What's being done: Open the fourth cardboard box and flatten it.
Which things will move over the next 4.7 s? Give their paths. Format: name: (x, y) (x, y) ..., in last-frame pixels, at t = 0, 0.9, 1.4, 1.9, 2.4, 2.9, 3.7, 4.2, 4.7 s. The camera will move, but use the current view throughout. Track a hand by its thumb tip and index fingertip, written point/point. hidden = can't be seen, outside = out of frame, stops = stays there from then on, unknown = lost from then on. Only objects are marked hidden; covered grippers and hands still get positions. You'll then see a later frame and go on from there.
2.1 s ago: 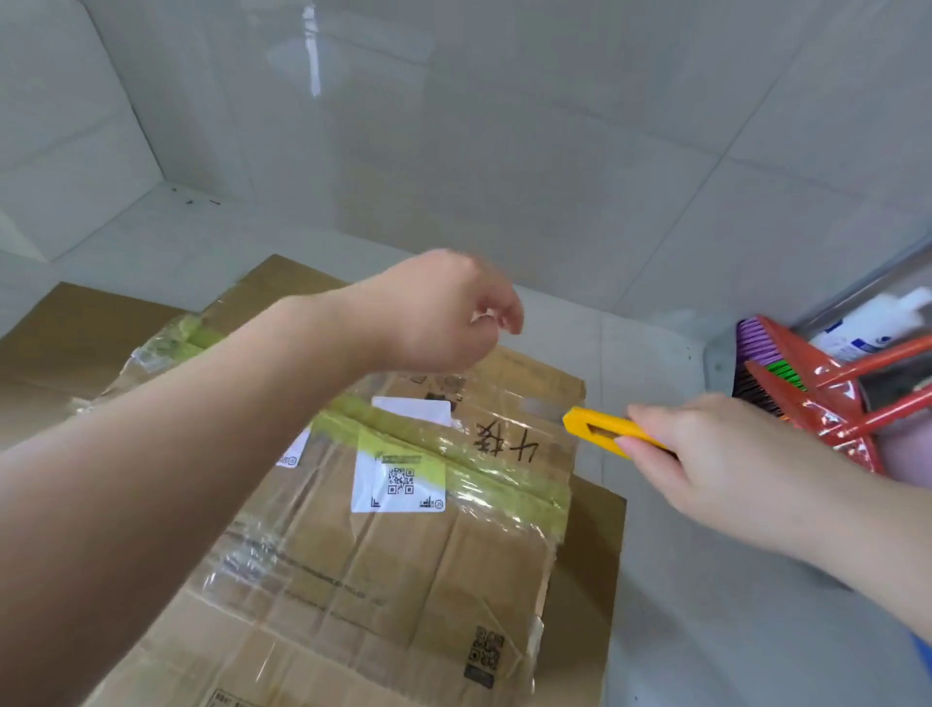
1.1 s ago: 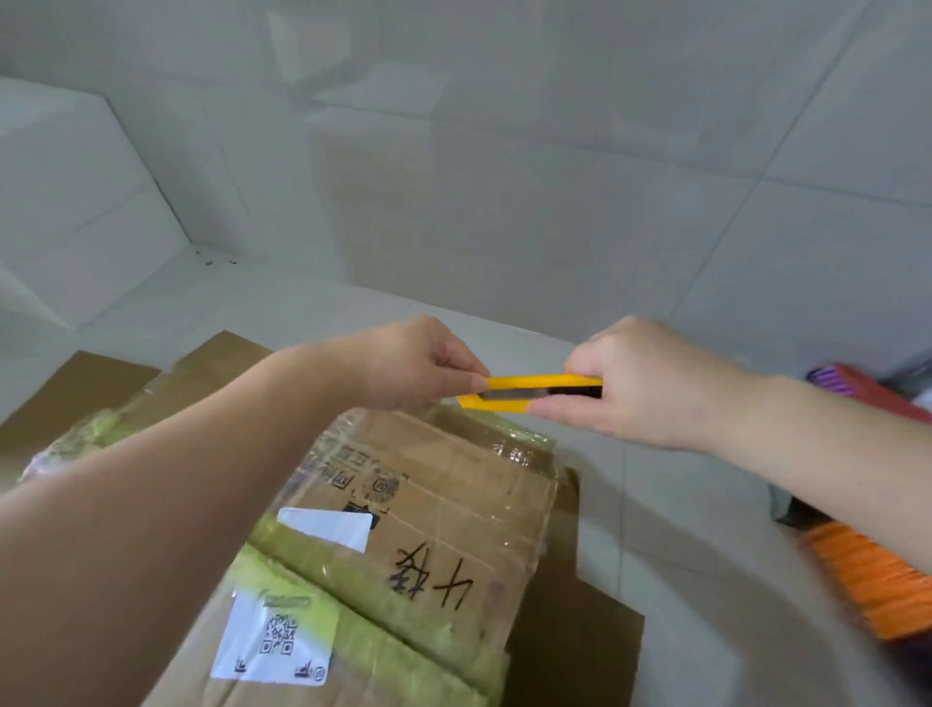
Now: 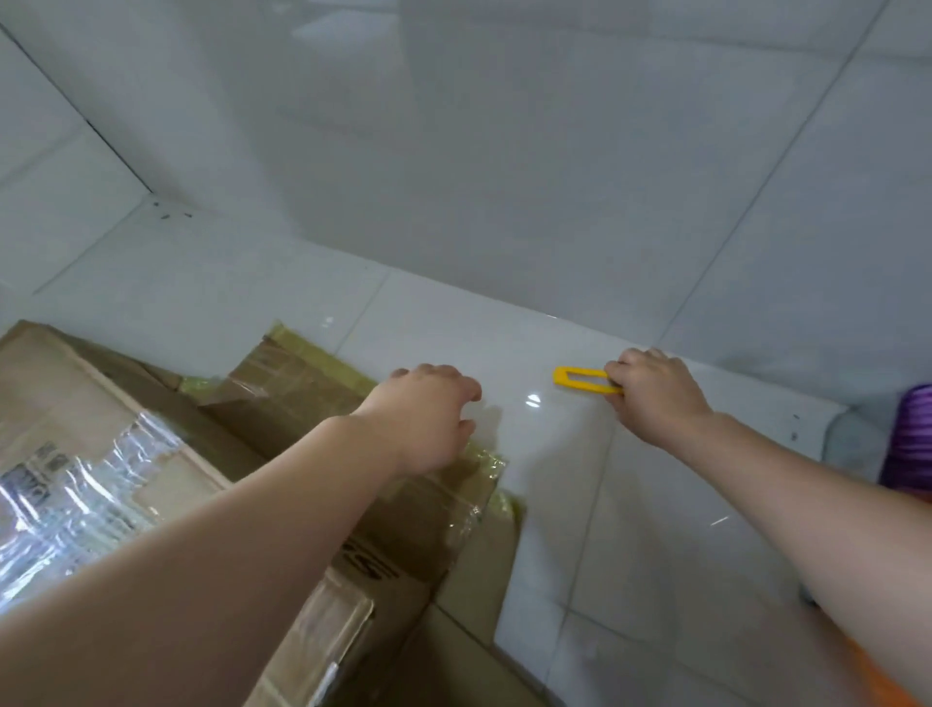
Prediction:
yellow utility knife: (600, 382) hidden hidden (394, 506) stops
SF Express cardboard box with yellow tape: (116, 481) (116, 481) outside outside outside outside (109, 651) (110, 638) (2, 624)
left hand: (477, 410)/(485, 380) (273, 393)/(298, 353) outside outside outside outside outside outside outside
right hand: (613, 391)/(617, 382) (360, 281)/(377, 267) outside outside outside outside (161, 478)/(170, 372) (180, 436)/(203, 419) (36, 486)/(30, 472)

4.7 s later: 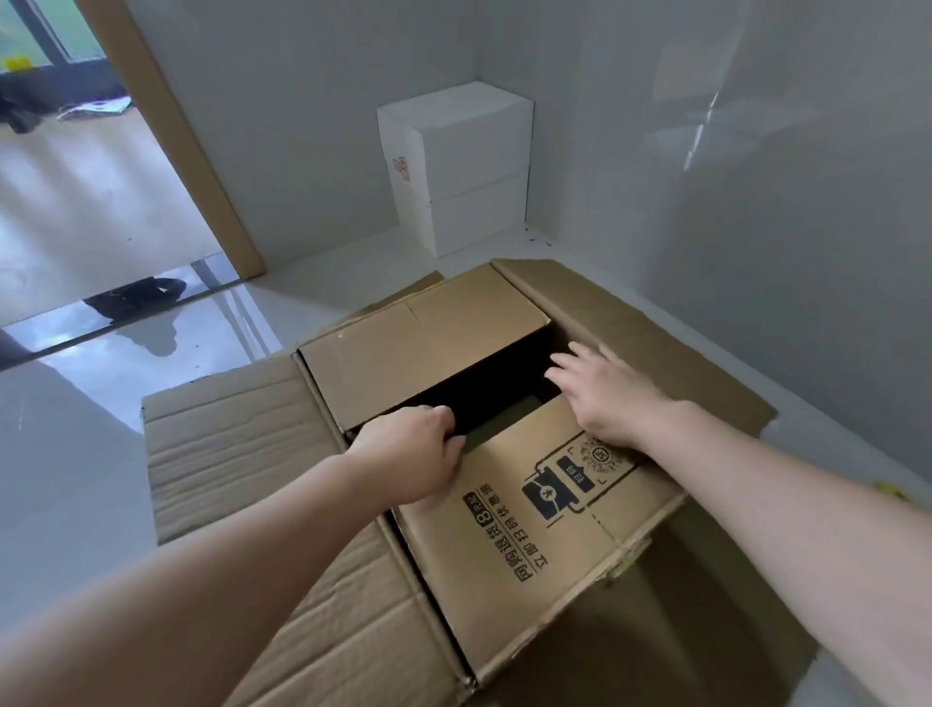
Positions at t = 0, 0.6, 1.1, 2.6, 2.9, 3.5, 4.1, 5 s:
SF Express cardboard box with yellow tape: (481, 452) (504, 450) (517, 495) (495, 452) (479, 453) (495, 443) (517, 414) (466, 407)
left hand: (460, 428)/(445, 433) (631, 514)/(587, 532) (523, 510)/(503, 464) unknown
right hand: (575, 384)/(548, 373) (659, 482)/(691, 476) (646, 547)/(685, 524) (654, 408)/(674, 356) (693, 418)/(693, 425) (687, 477)/(664, 471) (805, 303)/(800, 327) (634, 376)/(680, 361)

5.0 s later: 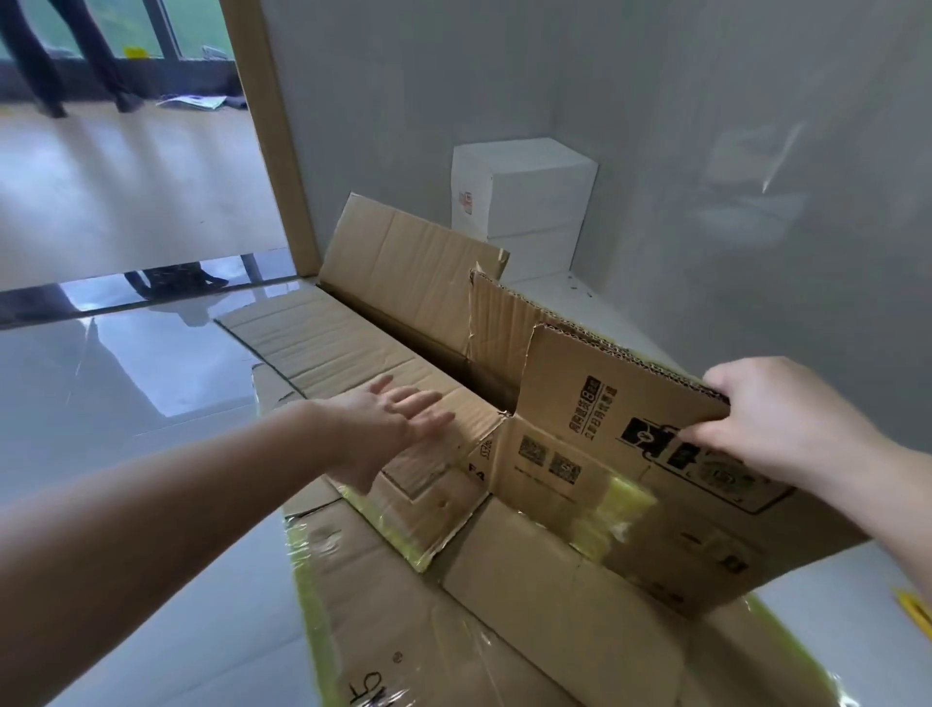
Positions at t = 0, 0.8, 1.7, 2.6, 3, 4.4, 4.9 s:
SF Express cardboard box with yellow tape: (510, 430) (503, 417) (671, 275) (492, 508) (482, 509) (469, 528) (453, 535)
left hand: (381, 491)/(458, 404) (448, 341)/(492, 231) (578, 194)/(619, 209) (329, 484)/(376, 455) (406, 544)/(413, 488) (319, 511)/(258, 499) (303, 525)/(258, 513)
right hand: (677, 429)/(724, 422) (649, 465)/(712, 465) (857, 399)/(903, 374) (423, 671)/(448, 587) (532, 628)/(559, 569) (600, 672)/(681, 632) (586, 678)/(678, 647)

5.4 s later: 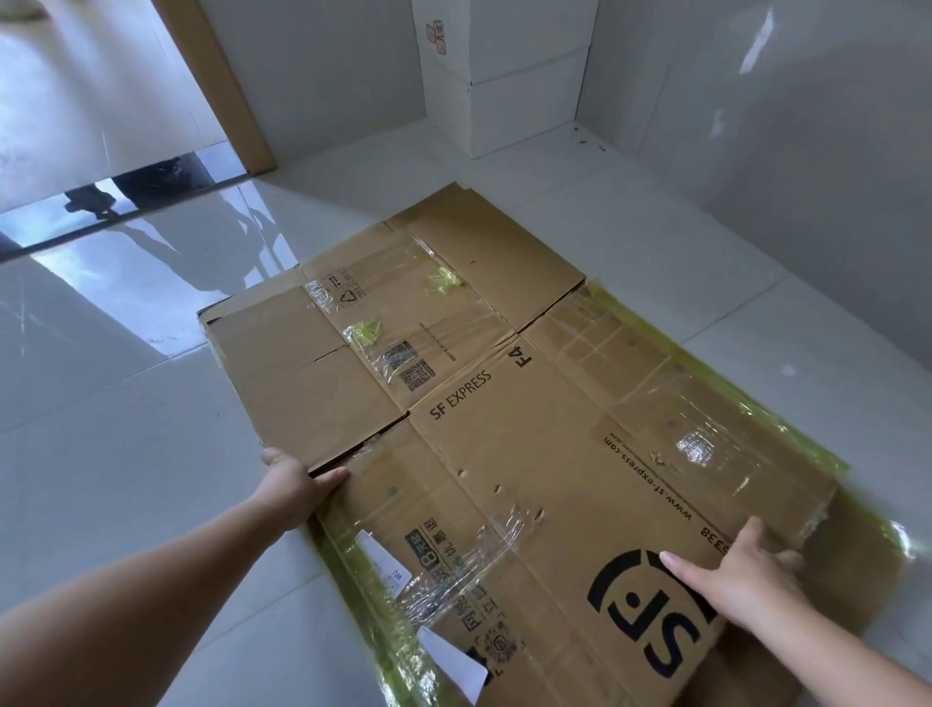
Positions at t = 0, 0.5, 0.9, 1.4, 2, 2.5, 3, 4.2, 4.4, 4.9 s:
SF Express cardboard box with yellow tape: (502, 445) (503, 428) (506, 419) (494, 424) (492, 438) (494, 437) (494, 434) (525, 402) (546, 378) (587, 314)
stack of flattened brown cardboard: (852, 568) (852, 568) (852, 568) (852, 568) (852, 568) (852, 568) (852, 568) (440, 484) (464, 437) (527, 379)
right hand: (662, 552)/(760, 512) (567, 474)/(602, 419) (568, 497)/(596, 447) (616, 492)/(677, 461) (645, 513)/(691, 486) (534, 556)/(519, 489) outside/(412, 573) (504, 609)/(491, 495) (557, 562)/(520, 452) (650, 470)/(607, 369)

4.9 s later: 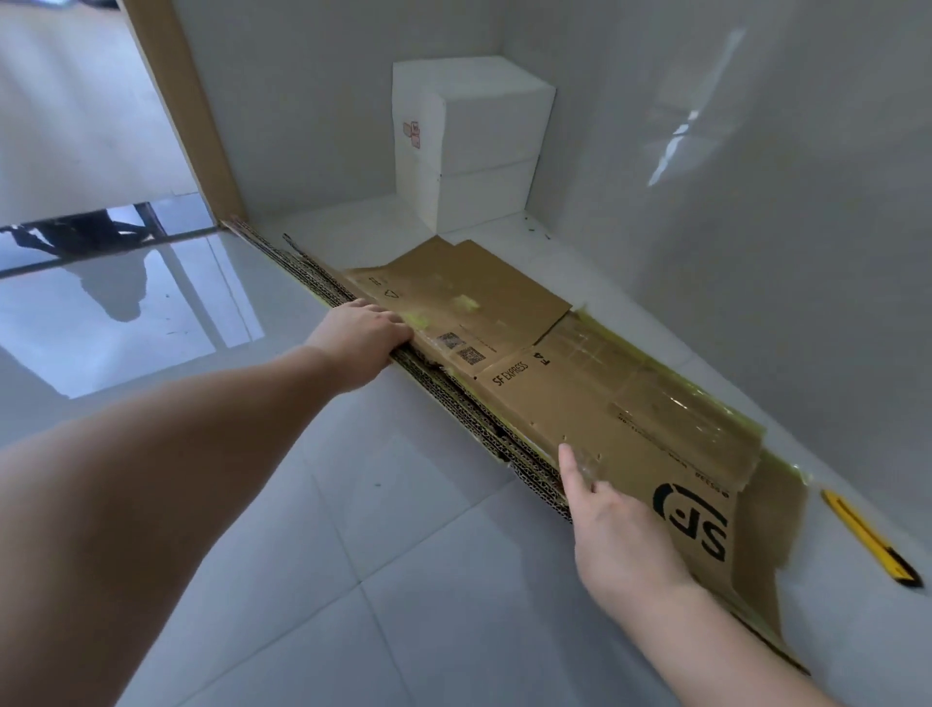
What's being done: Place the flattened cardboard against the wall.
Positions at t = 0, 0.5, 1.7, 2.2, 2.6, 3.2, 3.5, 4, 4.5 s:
SF Express cardboard box with yellow tape: (546, 386) outside hidden hidden hidden hidden hidden hidden hidden
stack of flattened brown cardboard: (488, 437) (580, 233) hidden hidden hidden hidden hidden hidden hidden
left hand: (395, 349)/(411, 337) outside unknown
right hand: (599, 521)/(563, 434) outside/(924, 50) unknown

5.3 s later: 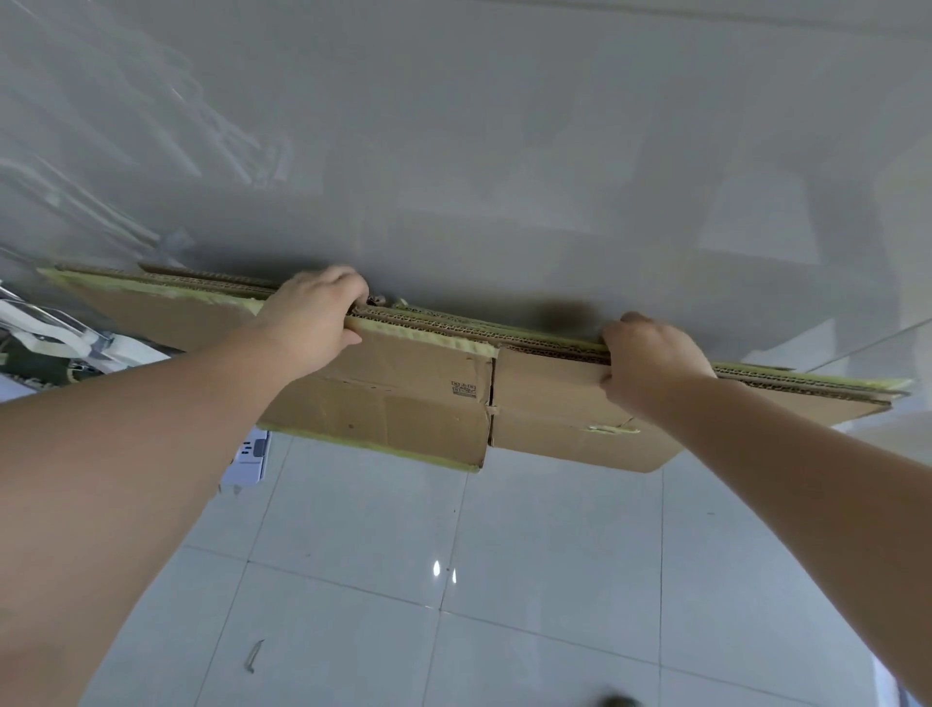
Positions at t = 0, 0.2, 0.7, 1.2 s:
SF Express cardboard box with yellow tape: (481, 322) (480, 336) (496, 324) (494, 308)
left hand: (360, 332)/(354, 300) (353, 334)/(354, 301) (369, 315)/(382, 291) (374, 326)/(379, 276)
right hand: (621, 368)/(611, 355) (617, 377)/(609, 376) (613, 363)/(618, 356) (632, 369)/(637, 341)

